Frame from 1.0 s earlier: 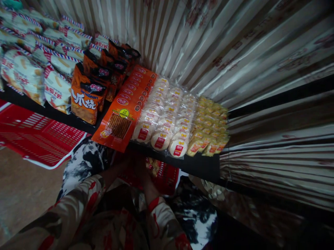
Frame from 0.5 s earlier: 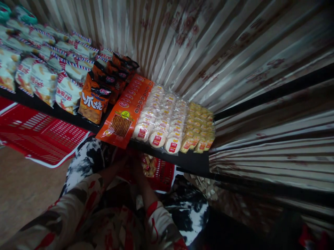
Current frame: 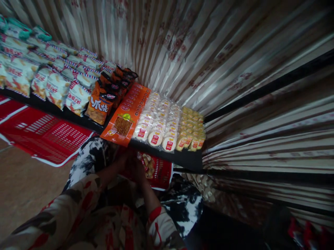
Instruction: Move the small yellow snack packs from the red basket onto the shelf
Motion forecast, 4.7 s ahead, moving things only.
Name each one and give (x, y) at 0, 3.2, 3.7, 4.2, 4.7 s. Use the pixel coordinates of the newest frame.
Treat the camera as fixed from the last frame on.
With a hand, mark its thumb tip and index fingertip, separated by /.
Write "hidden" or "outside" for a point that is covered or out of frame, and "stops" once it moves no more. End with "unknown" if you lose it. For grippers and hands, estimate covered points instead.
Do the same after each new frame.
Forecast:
small yellow snack pack: hidden (153, 165) (162, 164) (175, 160) (182, 159)
left hand: (133, 154)/(133, 158) (151, 168)/(150, 167) (161, 167)/(159, 166) (172, 164)/(173, 163) (177, 162)/(180, 160)
right hand: (131, 162)/(130, 157) (158, 167)/(150, 167) (167, 170)/(163, 166) (174, 168)/(176, 161) (181, 165)/(184, 159)

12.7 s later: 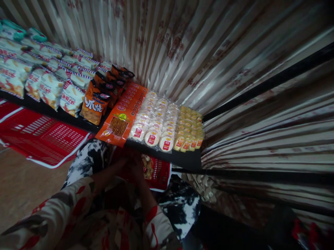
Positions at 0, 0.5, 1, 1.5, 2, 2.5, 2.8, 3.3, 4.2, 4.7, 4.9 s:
small yellow snack pack: hidden hidden (131, 163) (133, 166) (141, 173) (153, 173) (161, 173) (165, 169) (174, 166) (191, 158) (197, 154)
right hand: (132, 163)/(130, 155) (136, 164)/(132, 159) (138, 166)/(134, 162) (141, 170)/(138, 162) (143, 178)/(144, 168) (161, 175)/(157, 169) (168, 172)/(163, 168) (172, 171)/(168, 164) (173, 171)/(177, 163) (189, 163)/(193, 157) (194, 159)/(198, 154)

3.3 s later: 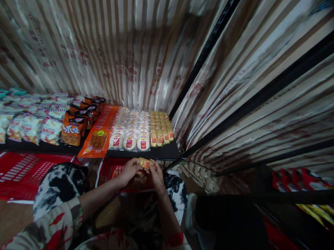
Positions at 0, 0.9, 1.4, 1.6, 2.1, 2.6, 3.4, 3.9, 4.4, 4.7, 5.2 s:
small yellow snack pack: (145, 163) (152, 158) (163, 147) (167, 143) (170, 139) (167, 137) stops
left hand: (143, 165)/(143, 162) (149, 159)/(151, 157) (158, 150)/(162, 147) (162, 147)/(166, 142) (161, 150)/(165, 142) (162, 150)/(166, 141) stops
right hand: (150, 163)/(149, 160) (152, 163)/(154, 156) (162, 152)/(166, 146) (166, 147)/(170, 143) (169, 142)/(172, 140) (168, 141)/(170, 138) (169, 142)/(168, 139) stops

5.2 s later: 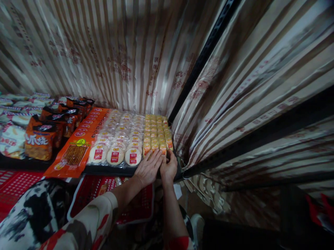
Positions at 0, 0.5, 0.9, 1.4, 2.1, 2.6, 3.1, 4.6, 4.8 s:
left hand: (158, 167)/(163, 156) (157, 166)/(162, 155) (157, 167)/(162, 156) (157, 167)/(162, 156) (159, 166)/(162, 160) (154, 153)/(162, 148) (159, 151)/(161, 153) (166, 145)/(168, 141) (166, 146)/(168, 141)
right hand: (166, 156)/(168, 149) (162, 157)/(166, 152) (170, 154)/(176, 149) (170, 151)/(176, 145) stops

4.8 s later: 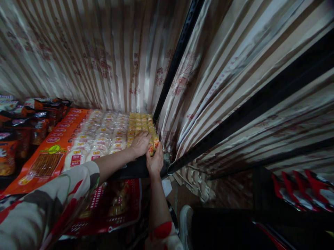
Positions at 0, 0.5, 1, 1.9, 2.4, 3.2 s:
left hand: (150, 143)/(151, 139) (140, 166)/(148, 158) (129, 152)/(135, 145) (140, 146)/(145, 141) (141, 148)/(143, 139) (140, 163)/(148, 153)

